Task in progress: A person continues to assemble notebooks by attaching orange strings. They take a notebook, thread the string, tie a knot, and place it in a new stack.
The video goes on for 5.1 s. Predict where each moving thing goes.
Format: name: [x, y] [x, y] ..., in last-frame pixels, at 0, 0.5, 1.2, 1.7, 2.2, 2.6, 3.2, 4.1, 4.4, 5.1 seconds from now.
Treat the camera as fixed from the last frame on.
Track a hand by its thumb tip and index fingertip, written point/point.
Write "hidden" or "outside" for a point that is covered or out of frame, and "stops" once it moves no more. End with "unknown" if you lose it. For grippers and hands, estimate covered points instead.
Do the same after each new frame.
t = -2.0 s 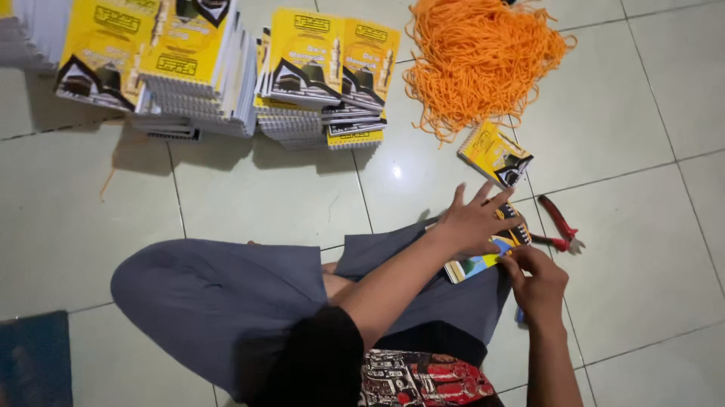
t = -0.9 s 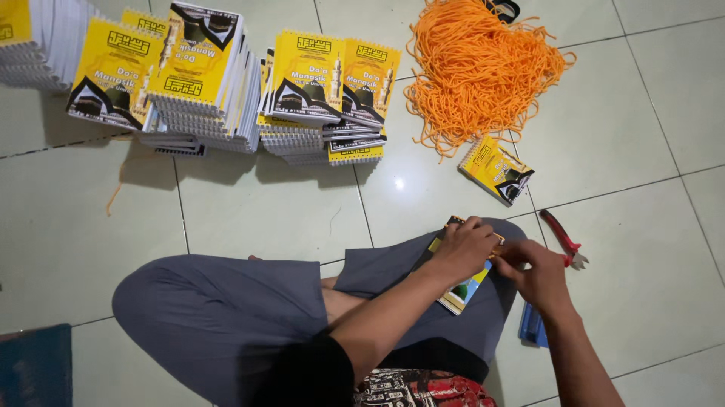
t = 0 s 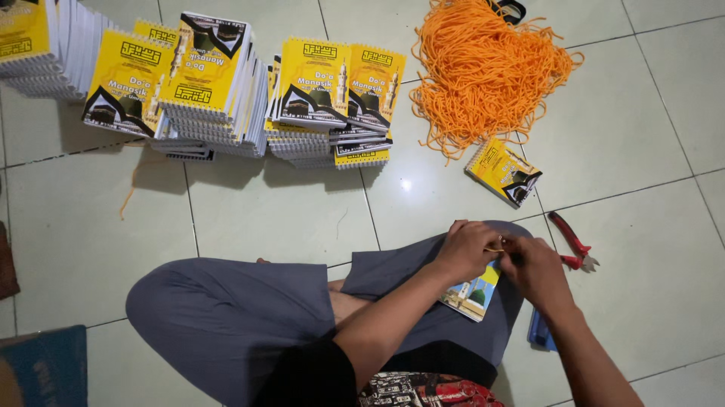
yellow spiral notebook: [473, 277] [474, 278] [466, 268] [445, 233] [431, 240] [404, 242] [385, 231] [382, 237] [400, 253] [420, 246]
orange string: [494, 250] [503, 236] [489, 243] [458, 211] [446, 215] [430, 213] [421, 221] [393, 215] [385, 213] [461, 203]
left hand: [500, 259]/[497, 255] [502, 269]/[499, 269] [477, 259]/[457, 219] [437, 217]/[427, 184] [414, 221]/[408, 190] [387, 215]/[385, 182] [377, 221]/[354, 173] [362, 218]/[362, 209] [355, 216]/[348, 220] [409, 289]/[367, 227]
right hand: [500, 263]/[506, 260] [504, 274]/[511, 280] [479, 260]/[512, 233] [465, 251]/[474, 229] [483, 234]/[480, 184] [467, 209]/[464, 192] [441, 220]/[447, 191] [414, 238]/[437, 202] [429, 238]/[438, 209] [452, 247]/[473, 229]

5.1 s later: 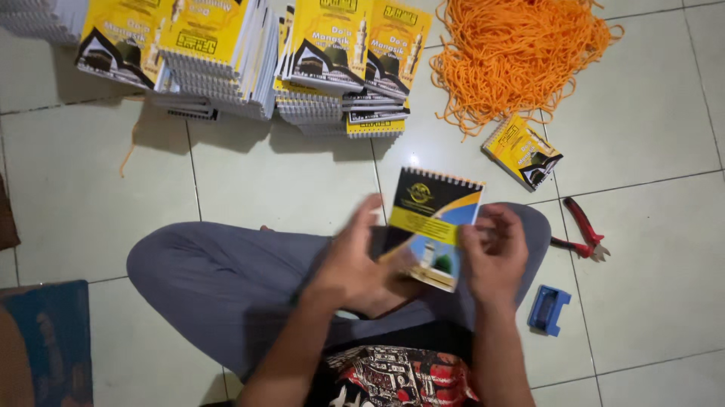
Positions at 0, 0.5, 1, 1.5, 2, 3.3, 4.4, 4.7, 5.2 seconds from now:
yellow spiral notebook: [433, 228] [367, 250] [299, 228] [210, 301] [146, 294] [197, 206] [444, 259] [320, 170] [464, 238]
orange string: [480, 187] [361, 202] [354, 183] [390, 285] [274, 276] [364, 189] [446, 203] [388, 208] [471, 224]
left hand: [420, 273]/[378, 205] [362, 279]/[374, 241] [276, 241]/[283, 195] [181, 304]/[196, 253] [141, 318]/[152, 269] [171, 202]/[185, 171] [386, 255]/[420, 260] [330, 168]/[307, 149] [457, 246]/[451, 239]
right hand: [464, 231]/[488, 214] [447, 250]/[474, 201] [401, 239]/[391, 212] [510, 212]/[494, 238] [423, 344]/[397, 328] [491, 231]/[483, 229] [449, 110]/[432, 111] [437, 255]/[431, 267] [478, 242]/[473, 251]

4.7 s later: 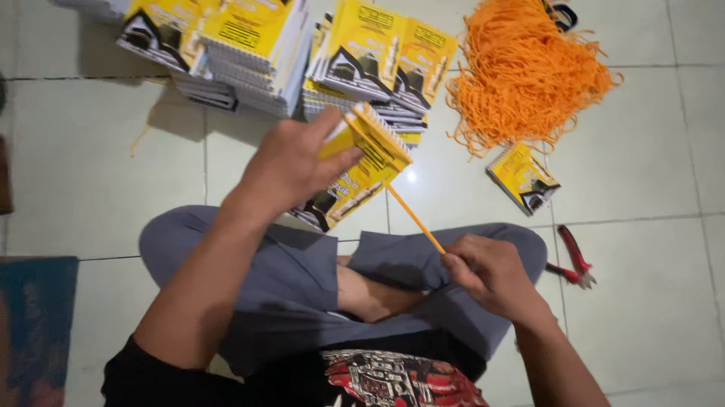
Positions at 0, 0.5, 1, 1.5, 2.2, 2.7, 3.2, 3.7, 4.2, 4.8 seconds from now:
yellow spiral notebook: [349, 167] [470, 245] [508, 292] [496, 289] [495, 290] [487, 282] [466, 261] [457, 240] [517, 188] [526, 178]
orange string: [408, 210] [478, 237] [522, 258] [513, 251] [503, 263] [505, 251] [467, 232] [460, 209] [521, 167] [520, 165]
left hand: [359, 166]/[339, 146] [462, 256]/[457, 249] [507, 279]/[522, 249] [497, 274]/[504, 263] [503, 258]/[498, 260] [492, 253]/[492, 255] [466, 230]/[464, 230] [454, 209]/[456, 198] [436, 192]/[415, 172] [392, 222]/[379, 211]
right hand: [448, 260]/[440, 272] [483, 254]/[478, 262] [529, 265]/[522, 266] [513, 266]/[518, 261] [498, 283]/[502, 273] [504, 258]/[517, 259] [471, 235]/[472, 240] [477, 212]/[491, 203] [522, 204]/[526, 185] [519, 160]/[523, 146]

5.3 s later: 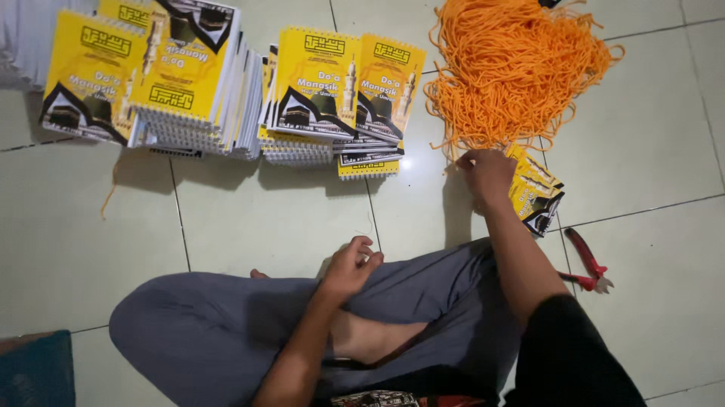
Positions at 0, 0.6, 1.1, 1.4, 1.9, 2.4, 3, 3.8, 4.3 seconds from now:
yellow spiral notebook: [315, 83] [315, 83] [315, 83] [315, 83] [315, 83] [307, 94] [288, 227] [300, 264] [308, 264]
orange string: [455, 165] [404, 337] [398, 353] [422, 359] [390, 280] [427, 275] [428, 301] [380, 347] [381, 350]
left hand: [384, 263]/[373, 249] [391, 353]/[373, 344] [265, 349]/[254, 357] [311, 294]/[298, 301] [364, 223]/[359, 230] [305, 109]/[279, 94] [264, 217]/[272, 186] [264, 257]/[282, 201] [275, 259]/[288, 205]
right hand: [464, 166]/[461, 170] outside outside/[719, 393] [580, 318]/[594, 301] [398, 248]/[393, 243] [462, 251]/[457, 243] [386, 223]/[387, 219] [347, 258]/[339, 263] [329, 255]/[322, 262]

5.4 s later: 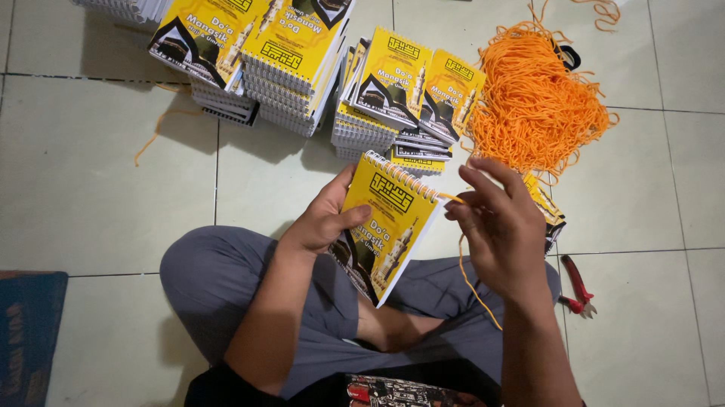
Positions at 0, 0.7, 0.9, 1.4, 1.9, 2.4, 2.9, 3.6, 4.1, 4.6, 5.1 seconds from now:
yellow spiral notebook: [384, 226] [387, 231] [389, 231] [402, 215] [401, 192] [396, 220] [417, 227] stops
orange string: [462, 249] [460, 263] [456, 218] [459, 272] [414, 189] [401, 271] [458, 286] [499, 232] [463, 213] [463, 209] [461, 245]
left hand: [373, 214]/[380, 177] [379, 225]/[389, 183] [381, 228]/[391, 182] [391, 217]/[396, 183] [353, 182]/[384, 189] [351, 336]/[354, 341] [456, 290]/[450, 302] [454, 222]/[466, 200] [462, 221]/[463, 214] [470, 217]/[468, 217] [455, 258]/[458, 260]
right hand: [468, 207]/[460, 184] [460, 224]/[457, 198] [460, 229]/[465, 198] [439, 224]/[436, 210] [430, 214]/[431, 199] [415, 264]/[436, 252] [468, 306]/[472, 316] [532, 243]/[526, 247] [469, 229]/[477, 217] [469, 238]/[471, 229] [473, 261]/[467, 252]

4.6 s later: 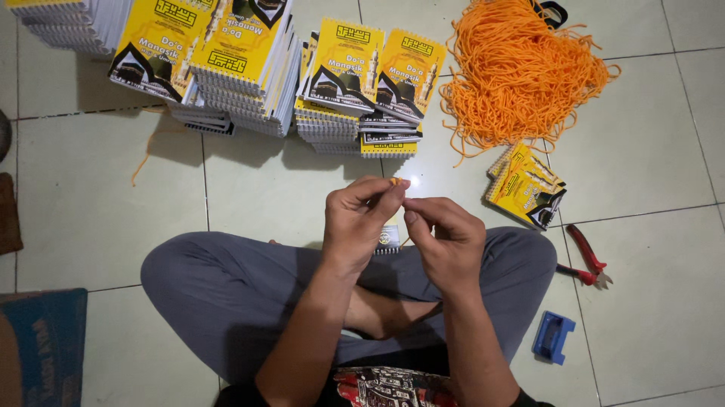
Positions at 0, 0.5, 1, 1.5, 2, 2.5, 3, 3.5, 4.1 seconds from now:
orange string: [399, 187] [405, 223] [408, 232] [407, 216] [405, 224] [421, 227] [403, 229] [403, 209] [407, 220]
left hand: [406, 194]/[406, 194] [405, 238]/[409, 239] [398, 247]/[403, 250] [406, 230]/[413, 218] [418, 234]/[415, 227] [418, 237]/[429, 228] [402, 228]/[400, 236] [401, 215]/[406, 214] [404, 230]/[413, 223]
right hand: [409, 215]/[408, 206] [414, 238]/[406, 229] [420, 243]/[421, 232] [412, 225]/[409, 221] [422, 234]/[420, 232] [426, 231]/[425, 222] [403, 238]/[414, 231] [408, 220]/[409, 214] [418, 223]/[421, 222]

